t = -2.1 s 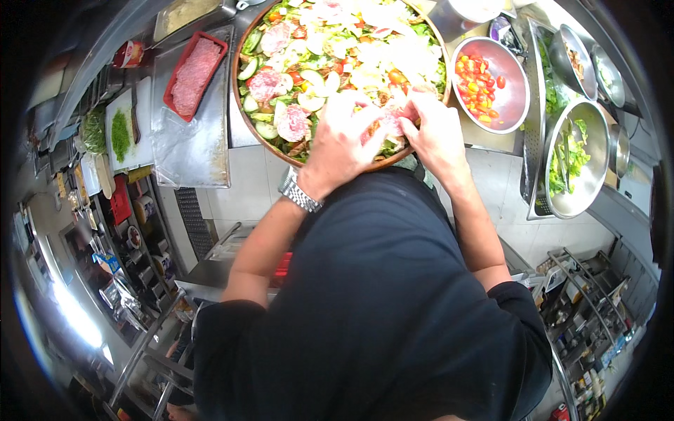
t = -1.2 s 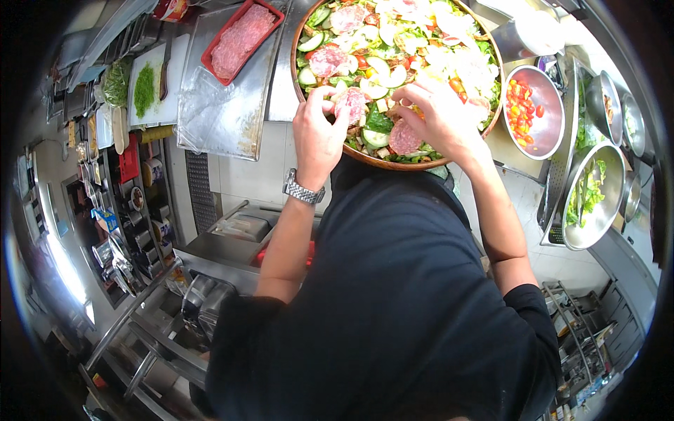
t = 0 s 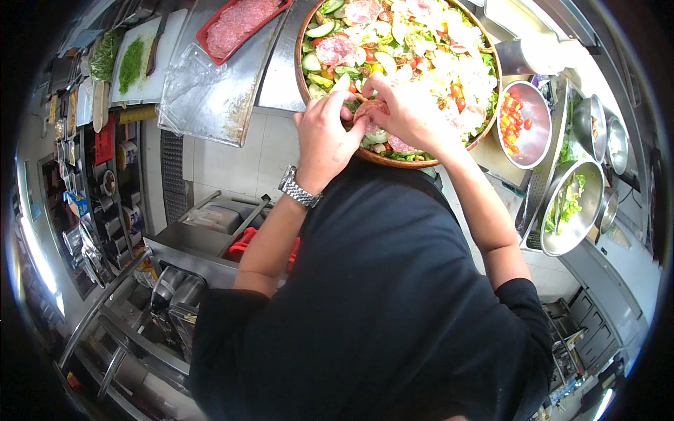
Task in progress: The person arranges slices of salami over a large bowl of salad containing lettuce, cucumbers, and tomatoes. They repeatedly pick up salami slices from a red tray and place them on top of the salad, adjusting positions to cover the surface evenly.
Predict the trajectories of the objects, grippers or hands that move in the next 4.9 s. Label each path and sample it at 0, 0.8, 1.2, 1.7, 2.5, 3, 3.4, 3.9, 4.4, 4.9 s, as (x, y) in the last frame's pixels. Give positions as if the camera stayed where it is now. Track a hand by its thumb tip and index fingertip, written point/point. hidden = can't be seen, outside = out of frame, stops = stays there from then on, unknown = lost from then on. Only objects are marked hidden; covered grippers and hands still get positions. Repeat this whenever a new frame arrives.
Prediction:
round salami slice: (369, 112) (355, 116) (369, 122) (359, 109) (366, 113) stops
left hand: (361, 118)/(354, 99) (357, 114)/(349, 108) (360, 118)/(350, 107) (356, 105)/(351, 88) (361, 109)/(349, 100) (231, 28)/(224, 25) (243, 28)/(234, 22) (247, 20)/(257, 2) (257, 19)/outside (257, 17)/(250, 5)
right hand: (372, 111)/(372, 91) (362, 116)/(367, 97) (377, 109)/(376, 86) (364, 99)/(362, 86) (376, 93)/(381, 81) (415, 84)/(415, 71) (518, 132)/(523, 125) (485, 142)/(491, 135) (474, 137)/(478, 131) (460, 128)/(465, 124)

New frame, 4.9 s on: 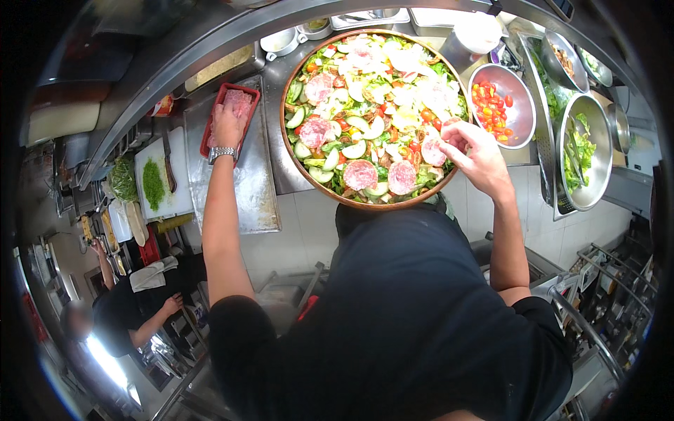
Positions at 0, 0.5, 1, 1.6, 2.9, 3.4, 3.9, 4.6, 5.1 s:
round salami slice: hidden hidden hidden (227, 114) (354, 130) (387, 122) (371, 174) (426, 129) (475, 134)
round salami slice: hidden hidden hidden hidden hidden hidden (363, 180) (340, 78) (402, 58)
left hand: (243, 116)/(232, 107) (229, 112)/(227, 115) (239, 111)/(232, 111) (237, 110)/(229, 110) (334, 120)/(339, 107) (388, 130)/(388, 118) (373, 181)/(365, 164) (359, 80)/(355, 59) (400, 76)/(397, 66)
right hand: (443, 147)/(447, 141) (440, 143)/(445, 138) (471, 116)/(474, 107) (450, 123)/(453, 118) (368, 130)/(368, 119) (399, 140)/(394, 134) (385, 178)/(385, 171) (426, 128)/(428, 124) (481, 134)/(483, 128)

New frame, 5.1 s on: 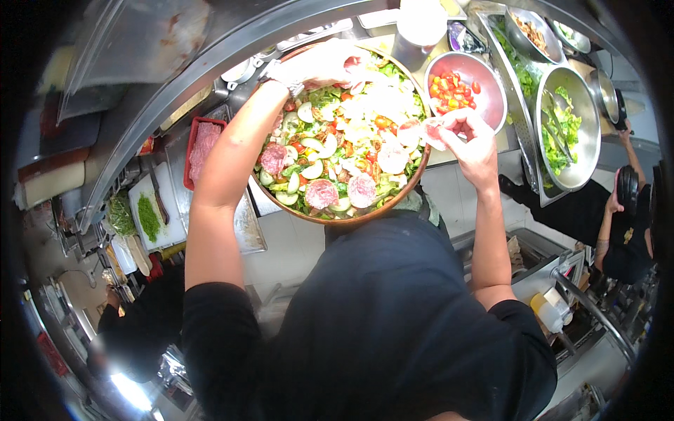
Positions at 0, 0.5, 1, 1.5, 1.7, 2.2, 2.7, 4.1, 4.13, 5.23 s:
round salami slice: (435, 133) (436, 132) (437, 131) (431, 132) (431, 130) (427, 124) (431, 127) (283, 86) (282, 87) (286, 91)
round salami slice: (353, 65) (351, 73) (355, 59) (347, 59) (335, 57) (308, 67) (312, 67) hidden hidden hidden
left hand: (353, 84)/(350, 75) (355, 85)/(364, 66) (355, 67)/(348, 66) (359, 69)/(351, 59) (346, 62)/(342, 54) (314, 75)/(312, 66) (318, 65)/(318, 58) (267, 119)/(258, 111) (266, 119)/(259, 110) (273, 115)/(272, 96)
right hand: (441, 132)/(443, 125) (441, 128)/(443, 125) (442, 128)/(443, 124) (435, 129)/(438, 127) (437, 128)/(439, 124) (432, 122)/(435, 118) (433, 125)/(434, 122) (284, 83)/(283, 75) (284, 84)/(283, 77) (290, 97)/(283, 85)

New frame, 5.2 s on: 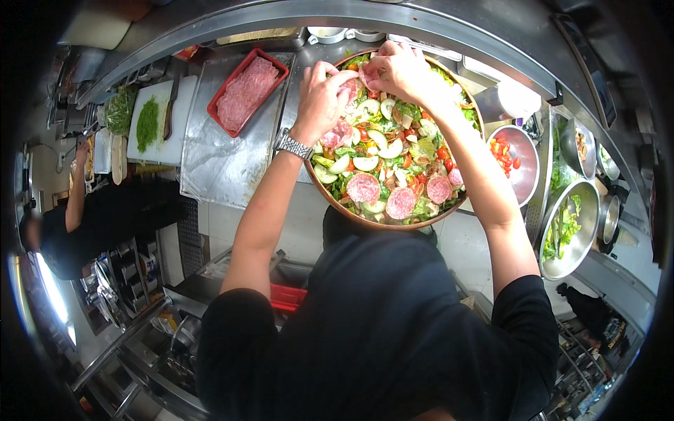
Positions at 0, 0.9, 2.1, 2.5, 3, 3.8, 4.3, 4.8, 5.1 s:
left hand: (346, 91)/(357, 73) (351, 85)/(362, 78) (352, 71)/(352, 59) (364, 70)/(365, 53) (371, 70)/(369, 59) (346, 95)/(343, 88) (352, 85)/(355, 77) (356, 81)/(359, 77) (360, 71)/(362, 63)
right hand: (370, 84)/(369, 69) (396, 79)/(393, 74) (374, 75)/(376, 70) (372, 74)/(377, 70) (375, 72)/(376, 57) (381, 77)/(370, 78) (376, 83)/(370, 76) (380, 82)/(372, 73) (380, 74)/(374, 66)

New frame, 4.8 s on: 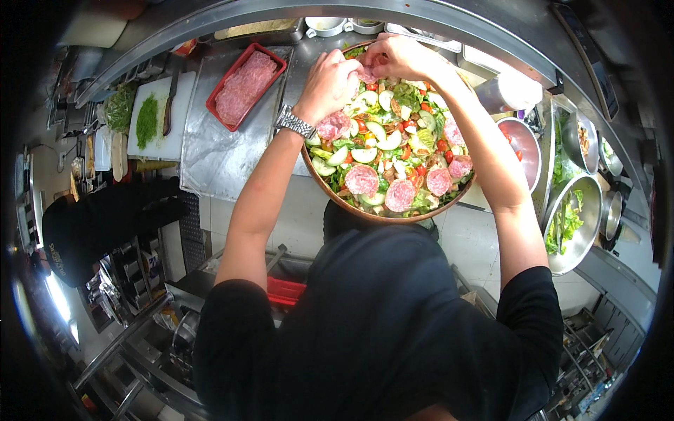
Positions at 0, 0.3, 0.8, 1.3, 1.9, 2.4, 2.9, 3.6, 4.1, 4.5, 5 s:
round salami slice: (366, 72) (369, 68) (367, 67) (372, 69) (370, 67) (368, 47) (372, 59) (379, 71) (375, 64) stops
left hand: (354, 73)/(357, 69) (358, 63)/(360, 55) (352, 64)/(352, 56) (369, 59)/(372, 49) (369, 56)/(368, 52) (354, 33)/(361, 27) (366, 40)/(370, 35) (374, 61)/(371, 55) (367, 51)/(366, 45) (368, 76)/(374, 69) (370, 78)/(367, 72)
right hand: (378, 74)/(371, 66) (378, 66)/(372, 58) (376, 65)/(371, 51) (388, 65)/(398, 58) (382, 56)/(387, 43) (376, 47)/(377, 35) (375, 54)/(377, 45) (378, 62)/(377, 48) (375, 53)/(381, 52) (377, 56)/(383, 55) (385, 44)/(389, 45)

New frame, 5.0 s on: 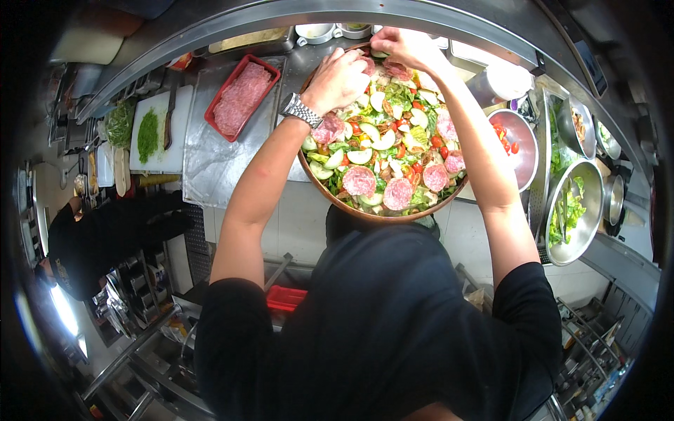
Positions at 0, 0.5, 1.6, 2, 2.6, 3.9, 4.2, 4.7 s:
round salami slice: (368, 65) (398, 66) (398, 66) (398, 66) (398, 66) hidden hidden hidden
round salami slice: (397, 69) (397, 69) (428, 80) (424, 83) hidden (448, 104) hidden hidden
left hand: (361, 81)/(359, 75) (380, 66)/(372, 64) (395, 66)/(391, 59) (395, 66)/(385, 61) (395, 65)/(384, 61) (429, 93)/(427, 83) (429, 90)/(428, 84) (424, 85)/(422, 81)
right hand: (374, 47)/(378, 48) (399, 58)/(404, 55) (428, 77)/(431, 72) (422, 87)/(425, 83) (427, 92)/(426, 87) (454, 92)/(450, 84) (445, 88)/(443, 76) (443, 85)/(439, 76)

